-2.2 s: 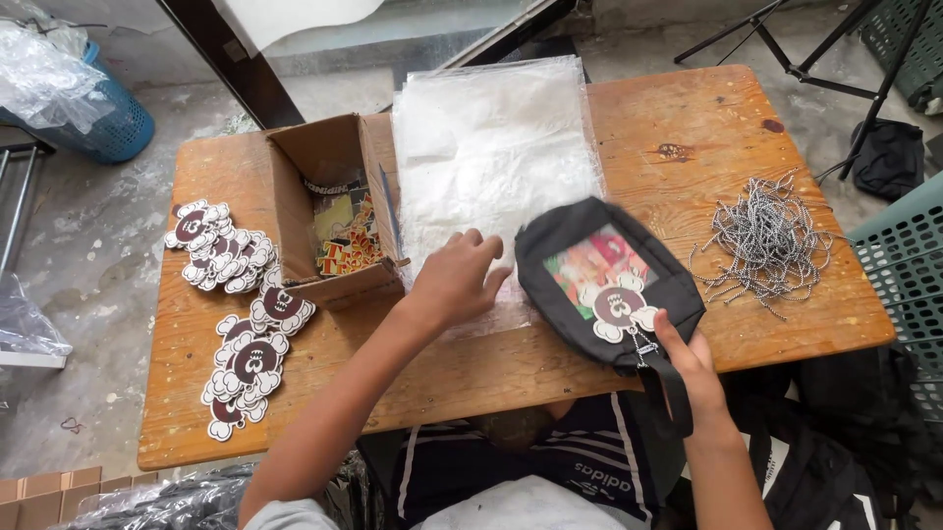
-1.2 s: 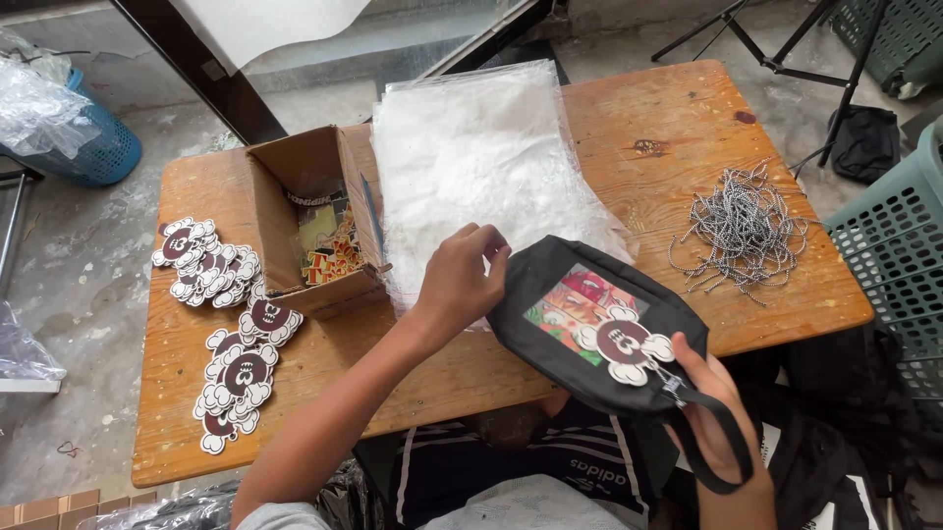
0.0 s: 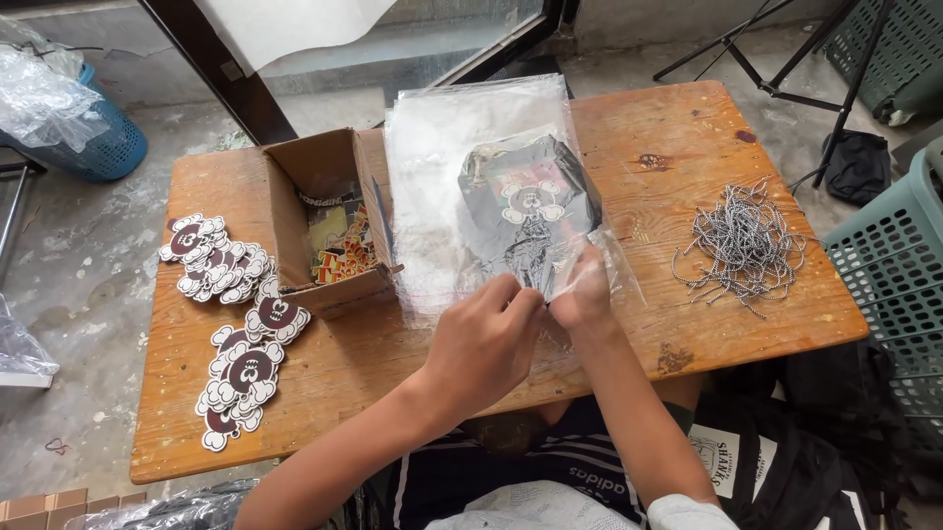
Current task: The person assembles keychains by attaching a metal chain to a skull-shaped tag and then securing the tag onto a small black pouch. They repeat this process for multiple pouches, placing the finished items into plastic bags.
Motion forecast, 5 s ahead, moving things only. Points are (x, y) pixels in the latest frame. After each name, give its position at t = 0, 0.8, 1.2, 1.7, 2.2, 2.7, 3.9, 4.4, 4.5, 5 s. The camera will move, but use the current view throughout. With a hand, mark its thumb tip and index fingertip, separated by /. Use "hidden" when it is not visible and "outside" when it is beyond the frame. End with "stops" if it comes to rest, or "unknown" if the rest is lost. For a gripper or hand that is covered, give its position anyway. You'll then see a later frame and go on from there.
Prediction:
clear plastic bag: (516, 213) (515, 217) (506, 224) (504, 221) (497, 218) (489, 209) stops
left hand: (539, 308)/(532, 312) (433, 343)/(431, 317) (467, 346)/(444, 315) (512, 317)/(511, 258) (364, 302)/(341, 261) (371, 335)/(355, 301) stops
right hand: (567, 227)/(556, 222) (554, 279)/(579, 260) (589, 365)/(595, 349) (512, 279)/(512, 230) (461, 240)/(465, 211) (310, 207)/(313, 207) (322, 214)/(322, 209) (314, 229)/(332, 216) (313, 234)/(327, 216) (322, 230)/(316, 213)

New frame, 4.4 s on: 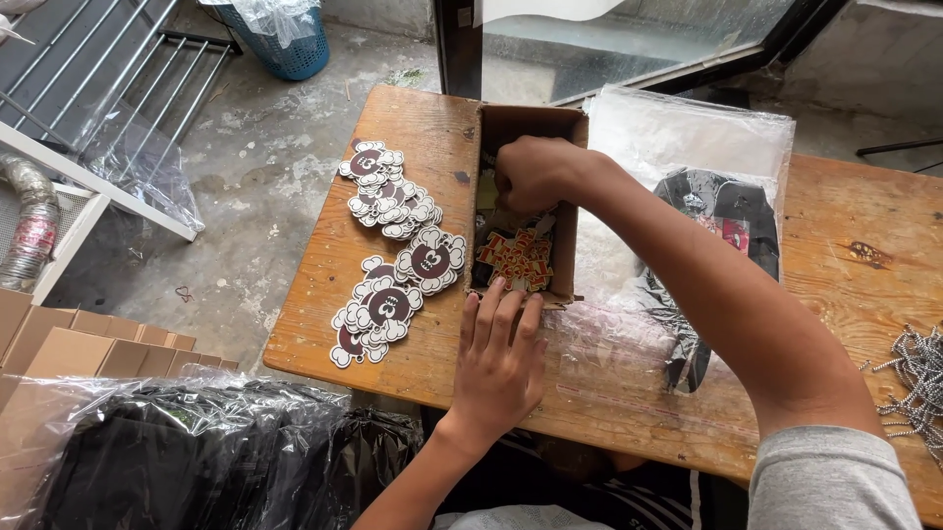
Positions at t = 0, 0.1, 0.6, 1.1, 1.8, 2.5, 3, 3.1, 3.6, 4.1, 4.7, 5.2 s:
clear plastic bag: (684, 244) (684, 244) (684, 244) (684, 244) (684, 244) (684, 244) (684, 244) (684, 244) (684, 244) (709, 257) (693, 245) (706, 252)
small square sticker: hidden hidden hidden hidden hidden hidden hidden (501, 138) (737, 338) (727, 366) hidden hidden
left hand: (540, 341)/(538, 299) (538, 339)/(539, 298) (536, 336)/(539, 294) (537, 333)/(539, 295) (538, 338)/(539, 299) (539, 334)/(539, 293) (540, 326)/(536, 279) (542, 321)/(534, 268) (661, 405)/(673, 351) (713, 340)/(726, 338) (703, 352)/(717, 347) (617, 368)/(640, 351)
right hand: (508, 203)/(532, 197) (503, 207)/(522, 194) (509, 205)/(509, 186) (516, 181)/(527, 183) (526, 155)/(520, 155) (491, 212)/(497, 189) (499, 155)/(494, 159) (505, 129)/(516, 143) (783, 389)/(754, 332) (710, 431)/(723, 371) (692, 315)/(722, 283) (669, 410)/(740, 361)

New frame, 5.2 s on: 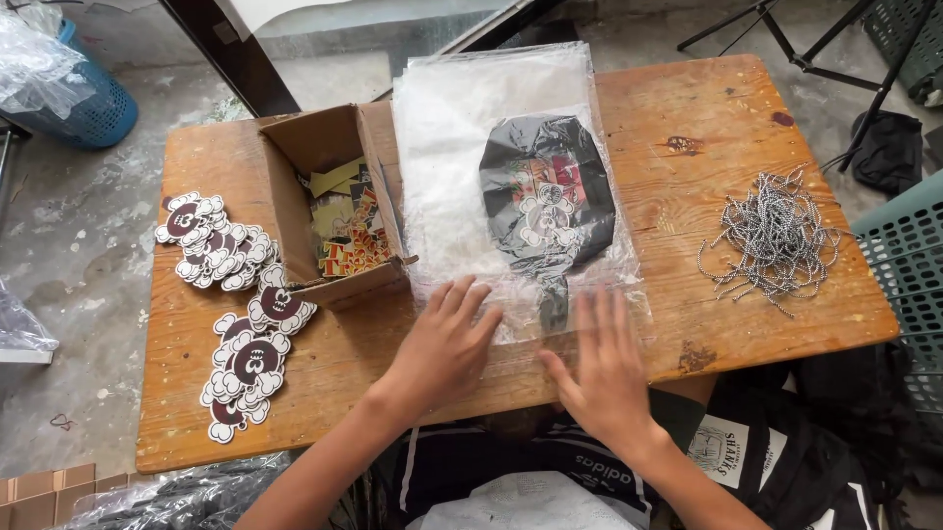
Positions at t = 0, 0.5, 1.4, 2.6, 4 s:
black pouch with colorful print and skull tag: (545, 191) (545, 191) (556, 196) (557, 208) (385, 461)
clear plastic bag: (519, 200) (525, 202) (532, 180) (539, 189) (365, 446)
left hand: (480, 337)/(495, 313) (447, 337)/(459, 334) (466, 269)/(461, 269) (519, 287)/(535, 268) (301, 493)/(290, 478)
right hand: (540, 356)/(582, 289) (640, 304)/(630, 292) (650, 230)/(643, 257) (632, 219)/(635, 235) (466, 410)/(436, 362)

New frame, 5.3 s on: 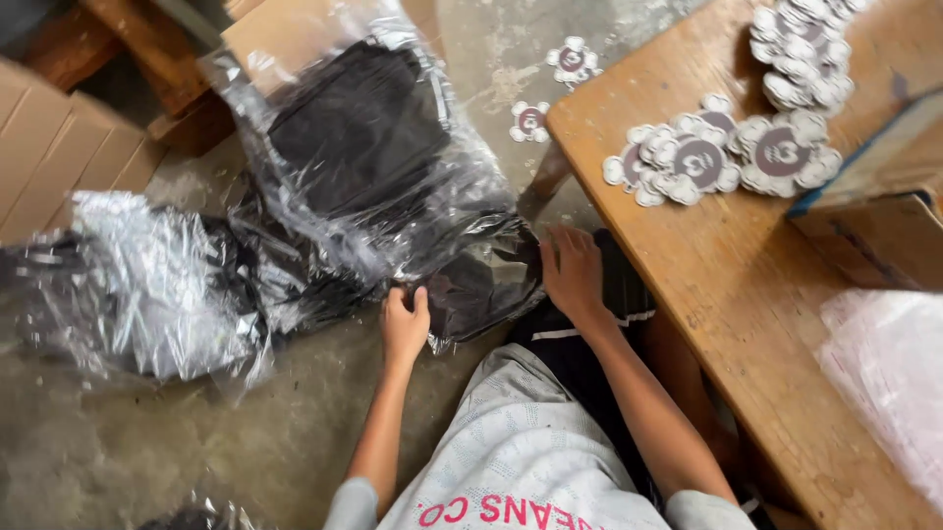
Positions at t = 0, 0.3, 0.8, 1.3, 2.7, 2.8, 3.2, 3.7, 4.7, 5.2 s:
black pouch with colorful print and skull tag: (474, 280) (492, 292) stops
clear plastic bag: (474, 280) (492, 292) stops
left hand: (420, 290)/(410, 298) (510, 335)/(494, 341) outside outside outside outside outside outside outside outside
right hand: (544, 237)/(547, 227) (617, 391)/(616, 374) outside outside outside outside outside outside outside outside

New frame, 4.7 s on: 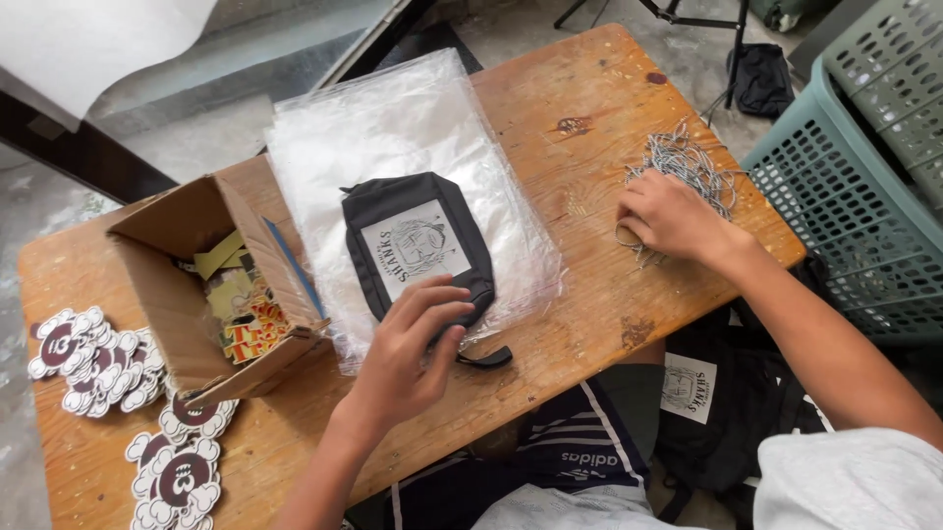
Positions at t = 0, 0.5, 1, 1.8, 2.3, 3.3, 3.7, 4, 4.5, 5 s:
metal chain: hidden (559, 261) (240, 500) hidden hidden (442, 258) stops
skull-shaped tag: (183, 478) (183, 478) (183, 478) (179, 505) (366, 336) (430, 269) stops
left hand: (460, 327)/(474, 309) (368, 442)/(380, 419) outside outside (351, 346)/(340, 355) (420, 280)/(427, 269) stops
right hand: (621, 222)/(626, 216) (558, 264)/(539, 254) (232, 514)/(243, 511) outside/(189, 482) (410, 347)/(397, 324) (447, 261)/(445, 267) (449, 259)/(451, 267) (452, 259)/(454, 269) (450, 261)/(444, 263) (458, 264)/(442, 265)

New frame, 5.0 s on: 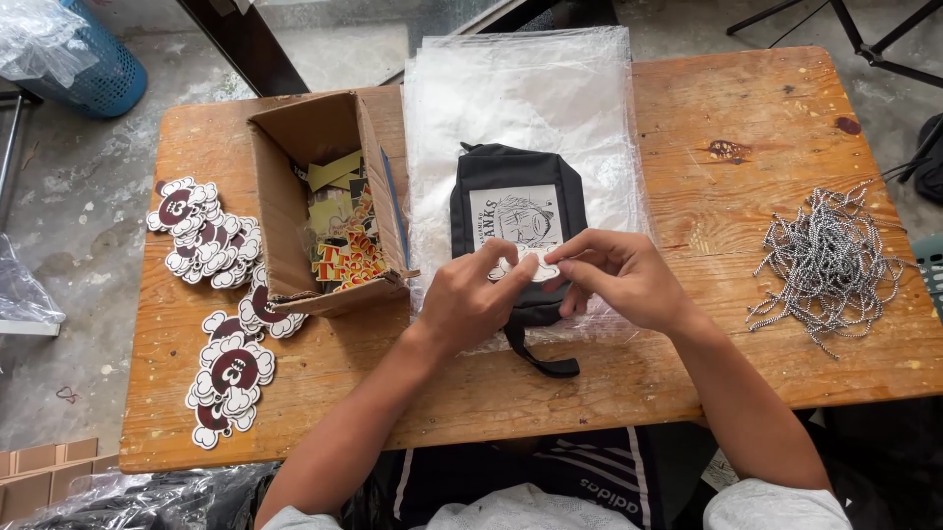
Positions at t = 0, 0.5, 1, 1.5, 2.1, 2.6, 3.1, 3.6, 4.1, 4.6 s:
metal chain: (553, 262) (589, 241) (634, 277) (569, 314) (550, 316) (527, 289) (524, 272) (523, 262) (514, 267) (521, 270)
skull-shaped tag: (532, 266) (543, 269) hidden hidden (553, 351) (541, 337) (541, 321) (541, 324) (540, 327) (534, 326)
left hand: (513, 268)/(532, 263) (520, 276)/(541, 272) (499, 346)/(521, 331) (514, 310)/(499, 291) (508, 317)/(515, 330) (508, 278)/(499, 293) (511, 274)/(518, 269) (518, 265)/(524, 257) (516, 268)/(504, 251) (513, 273)/(523, 257)
right hand: (565, 267)/(548, 262) (615, 209)/(604, 210) (596, 267)/(591, 264) (541, 321)/(548, 320) (526, 314)/(532, 316) (555, 283)/(548, 282) (546, 269)/(532, 255) (526, 262)/(523, 244) (521, 274)/(514, 261) (531, 265)/(524, 270)

